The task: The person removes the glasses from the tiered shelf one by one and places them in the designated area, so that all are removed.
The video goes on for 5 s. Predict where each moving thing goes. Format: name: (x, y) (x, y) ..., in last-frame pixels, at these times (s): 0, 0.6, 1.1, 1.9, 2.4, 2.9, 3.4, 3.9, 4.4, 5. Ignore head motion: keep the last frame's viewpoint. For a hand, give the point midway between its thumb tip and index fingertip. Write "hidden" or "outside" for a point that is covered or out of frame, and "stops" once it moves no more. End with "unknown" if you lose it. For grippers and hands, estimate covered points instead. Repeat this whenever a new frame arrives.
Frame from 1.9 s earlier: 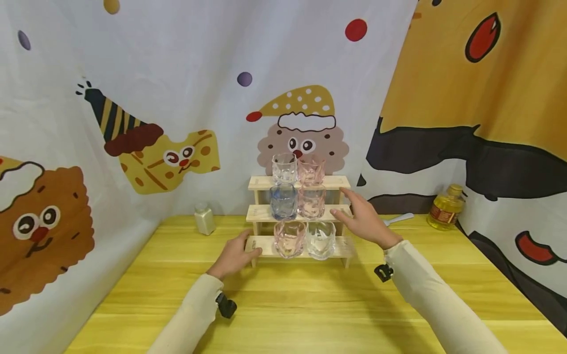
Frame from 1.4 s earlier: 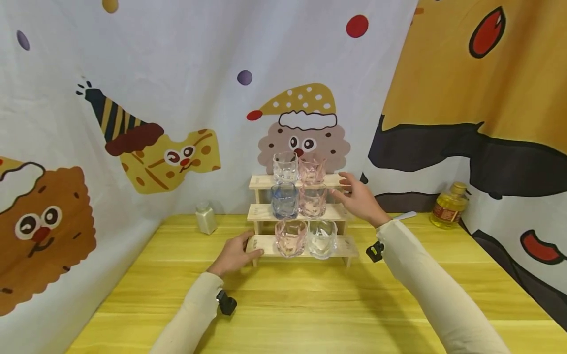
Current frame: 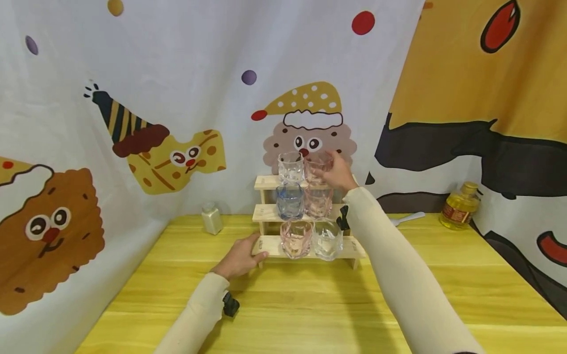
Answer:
pink glass tumbler: (318, 168) (335, 169) (378, 173) (391, 208) (383, 228) stops
right hand: (322, 160) (342, 158) (386, 163) (400, 199) (385, 221) (381, 227) (381, 228) (371, 208) (352, 187) (326, 172)

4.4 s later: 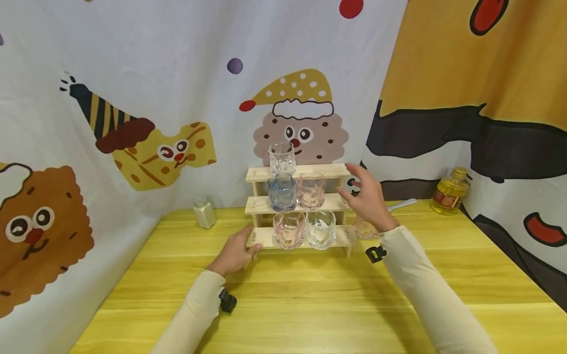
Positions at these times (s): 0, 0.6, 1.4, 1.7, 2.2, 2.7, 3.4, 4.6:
clear glass tumbler: (282, 158) (282, 158) (282, 158) (281, 158) (280, 158) (285, 151) (319, 164) (396, 204)
right hand: (343, 177) (317, 162) (286, 149) (283, 148) (281, 148) (285, 137) (321, 152) (399, 192)

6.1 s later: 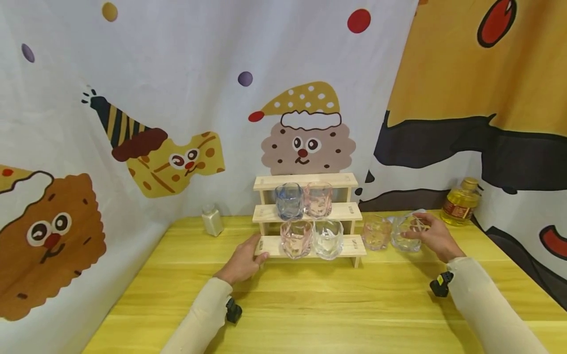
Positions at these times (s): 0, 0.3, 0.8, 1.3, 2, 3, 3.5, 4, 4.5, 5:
pink glass tumbler: (318, 201) (318, 201) (318, 201) (318, 201) (318, 201) (325, 201) (343, 200) (372, 205) (403, 209) (429, 210)
right hand: (409, 223) (408, 223) (388, 205) (340, 197) (318, 188) (327, 187) (345, 185) (374, 189) (407, 195) (435, 197)

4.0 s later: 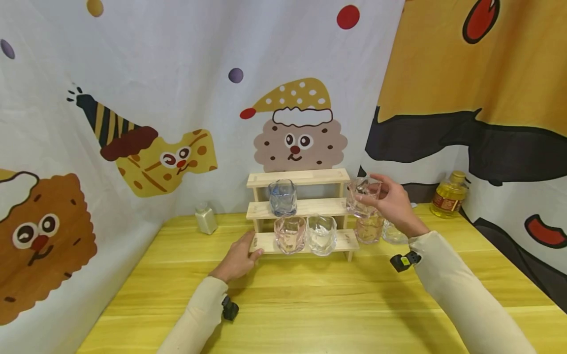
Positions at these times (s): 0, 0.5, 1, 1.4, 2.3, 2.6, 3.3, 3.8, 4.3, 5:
pink glass tumbler: (363, 198) (393, 201) (419, 203) (433, 206) (427, 225) stops
right hand: (366, 183) (398, 188) (425, 190) (442, 194) (436, 214) (434, 215) (434, 218) (394, 194) (336, 196) (290, 190)

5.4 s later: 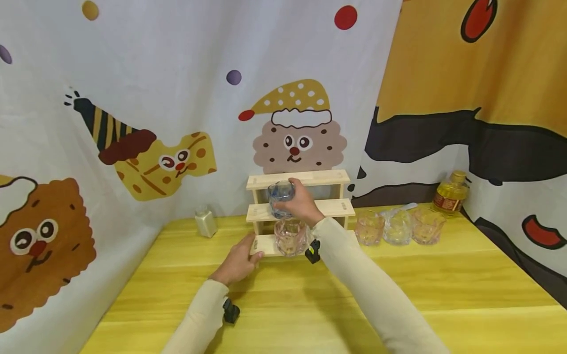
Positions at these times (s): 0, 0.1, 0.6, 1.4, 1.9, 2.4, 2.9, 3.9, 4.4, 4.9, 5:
blue glass tumbler: (281, 200) (281, 200) (280, 199) (297, 196) (321, 208) (352, 221) (376, 236) (378, 250) (376, 248) stops
right hand: (282, 191) (282, 191) (280, 190) (295, 186) (319, 201) (351, 212) (376, 229) (377, 248) (375, 245) (358, 235) (345, 232)

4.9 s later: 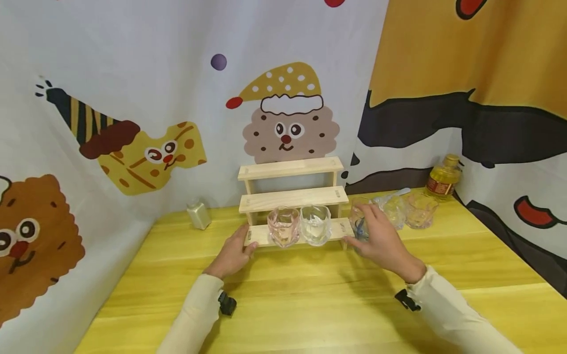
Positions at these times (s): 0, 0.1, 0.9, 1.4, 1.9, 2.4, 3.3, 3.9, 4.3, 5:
clear glass tumbler: (315, 225) (315, 225) (315, 225) (316, 225) (317, 226) (325, 225) (373, 231) (408, 232) (414, 232) (408, 238)
right hand: (352, 222) (339, 220) (309, 214) (309, 215) (311, 217) (321, 216) (370, 220) (406, 218) (411, 220) (404, 226)

